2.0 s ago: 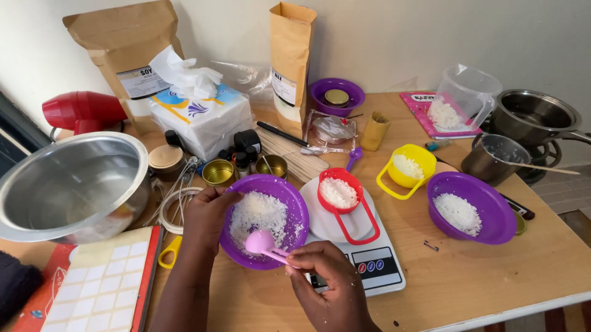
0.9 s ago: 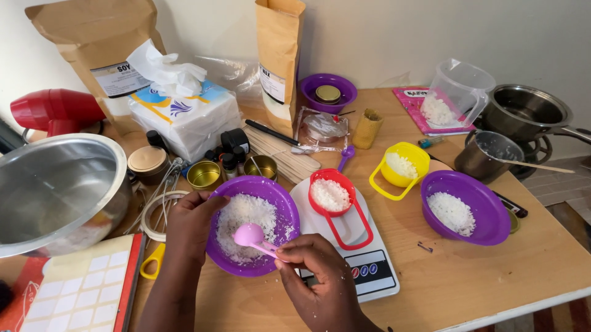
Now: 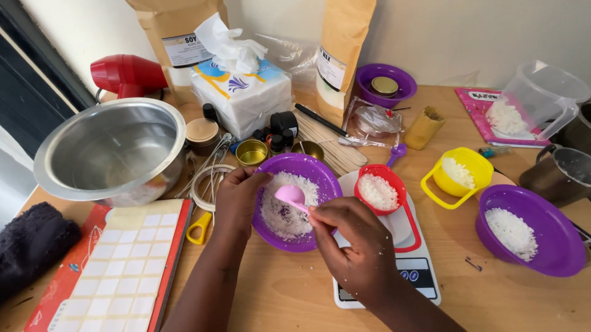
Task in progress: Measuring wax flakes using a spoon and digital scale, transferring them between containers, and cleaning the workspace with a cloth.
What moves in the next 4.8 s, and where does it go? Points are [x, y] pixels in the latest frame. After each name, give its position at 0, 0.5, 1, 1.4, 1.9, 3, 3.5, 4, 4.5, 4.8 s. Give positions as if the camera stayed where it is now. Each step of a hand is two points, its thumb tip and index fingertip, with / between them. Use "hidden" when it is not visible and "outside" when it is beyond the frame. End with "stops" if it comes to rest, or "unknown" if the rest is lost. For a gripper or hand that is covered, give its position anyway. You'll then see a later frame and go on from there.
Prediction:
purple plastic bowl of wax flakes: [295, 202] [305, 197] [306, 195] [308, 196] [307, 205] [295, 211] [311, 204] stops
pink measuring spoon: [295, 198] [295, 209] [290, 223] [282, 229] [305, 192] [296, 219] [337, 195] [400, 171] [403, 180] [403, 180]
right hand: [312, 218]/[311, 211] [316, 234]/[315, 226] [301, 249]/[301, 244] [283, 269]/[277, 257] [322, 230]/[318, 217] [321, 229]/[318, 222] [370, 206]/[366, 198] [444, 189]/[444, 176] [426, 210]/[428, 198] [427, 212]/[429, 202]

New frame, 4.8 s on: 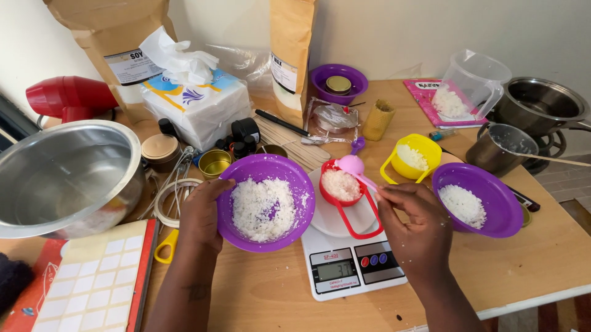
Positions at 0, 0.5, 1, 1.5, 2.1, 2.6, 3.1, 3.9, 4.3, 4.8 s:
purple plastic bowl of wax flakes: [266, 203] [253, 209] [259, 225] stops
pink measuring spoon: [356, 170] [366, 168] [371, 171] [360, 173] [355, 181] [366, 177] [384, 164] [280, 206] [275, 206] [315, 176]
left hand: [232, 183]/[228, 183] [223, 186]/[216, 189] [224, 182]/[214, 185] [364, 211]/[324, 167] [360, 210]/[323, 169] [359, 204]/[320, 161] [204, 166]/[204, 165] [209, 184]/[215, 192] stops
right hand: [381, 196]/[381, 187] [401, 186]/[403, 178] [393, 191]/[399, 183] [379, 193]/[377, 188] [374, 192]/[369, 187] [395, 187]/[392, 179] [420, 174]/[419, 173] [308, 208]/[304, 200] [306, 212]/[301, 205] [358, 179]/[352, 170]

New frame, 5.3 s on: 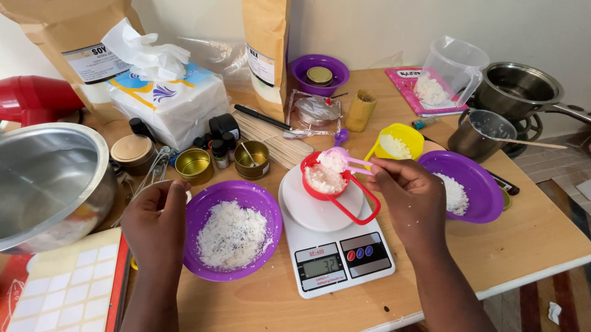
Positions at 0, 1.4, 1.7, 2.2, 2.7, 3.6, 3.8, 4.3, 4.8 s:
pink measuring spoon: [345, 161] [347, 162] [346, 160] [346, 162] [346, 159] [350, 158] [353, 156] [270, 199] [257, 236]
right hand: [376, 168]/[372, 159] [373, 179]/[373, 166] [374, 175]/[375, 163] [369, 181]/[370, 168] [371, 178]/[374, 165] [376, 178]/[378, 163] [380, 175]/[385, 162] [309, 213]/[309, 202] [281, 251]/[295, 270]

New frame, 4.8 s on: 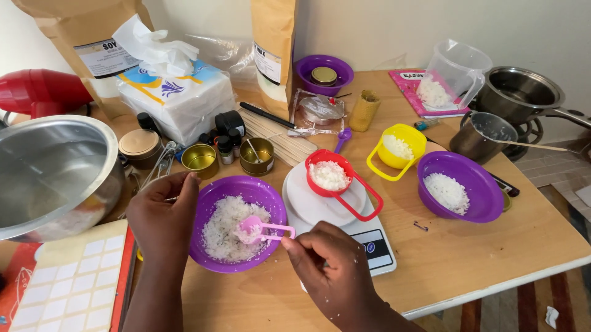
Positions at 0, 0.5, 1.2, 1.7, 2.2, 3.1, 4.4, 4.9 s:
red measuring cup: [331, 176] [331, 176] [334, 175] [338, 181] [402, 157] [330, 176] stops
left hand: [193, 177]/[195, 178] [175, 191]/[190, 173] [174, 186]/[189, 175] [178, 184]/[189, 175] [178, 185]/[189, 175] [190, 186]/[194, 179] [182, 188]/[194, 180] [184, 181]/[193, 182]
right hand: [287, 243]/[300, 262] [390, 192]/[396, 188] [383, 192]/[369, 203] [382, 196]/[366, 206] [451, 179]/[431, 183] [375, 184]/[362, 189] [434, 182]/[413, 184] [425, 187]/[410, 188]

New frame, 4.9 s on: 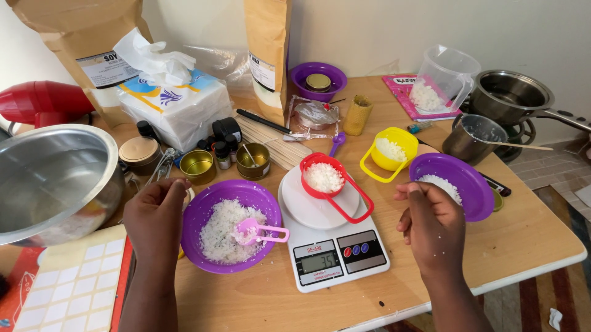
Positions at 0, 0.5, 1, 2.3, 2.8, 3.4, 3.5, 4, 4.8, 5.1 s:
red measuring cup: [325, 179] [326, 179] [377, 195] [396, 201] stops
left hand: [182, 186]/[190, 187] [178, 182]/[186, 182] [178, 183]/[187, 192] [171, 178]/[184, 183] [179, 172]/[177, 175] [174, 177]/[173, 175] [179, 174]/[178, 182] [169, 171]/[180, 181] [163, 172]/[161, 173] [126, 176]/[171, 183]
right hand: [414, 188]/[400, 189] [368, 194]/[361, 200] [436, 233]/[417, 227] [434, 234]/[422, 228] [459, 257]/[447, 257] [405, 248]/[404, 245] [403, 249]/[403, 248] [408, 247]/[403, 242] [413, 245]/[403, 245] [431, 232]/[431, 222]

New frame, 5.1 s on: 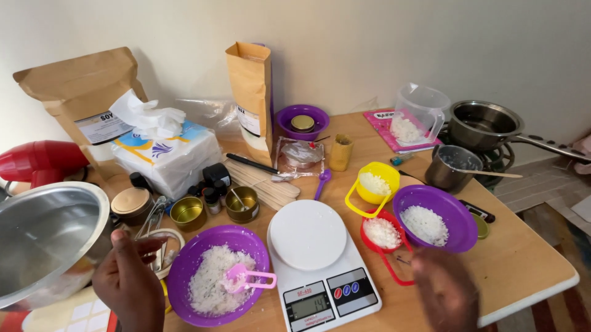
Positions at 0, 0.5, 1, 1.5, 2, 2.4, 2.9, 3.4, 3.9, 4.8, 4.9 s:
wooden stirring stick: [488, 172] [461, 167] [479, 164] [515, 180] [455, 235] [466, 243] stops
left hand: [114, 234]/[159, 236] [112, 236]/[156, 240] [110, 238]/[156, 242] [114, 235]/[156, 241] [122, 233]/[163, 239] [142, 228]/[161, 236] [269, 174]/[275, 180] [433, 153]/[423, 151] [442, 162]/[422, 160] [476, 158]/[462, 157] [474, 157]/[462, 157]
right hand: [417, 268]/[417, 257] [437, 160]/[469, 136] [497, 172]/[512, 172] [535, 200]/[540, 203] [470, 252]/[480, 245] [495, 179]/[498, 182] [491, 167]/[501, 164] [493, 160]/[486, 163] [490, 167]/[499, 164] [469, 164]/[487, 159] [466, 164]/[489, 158]

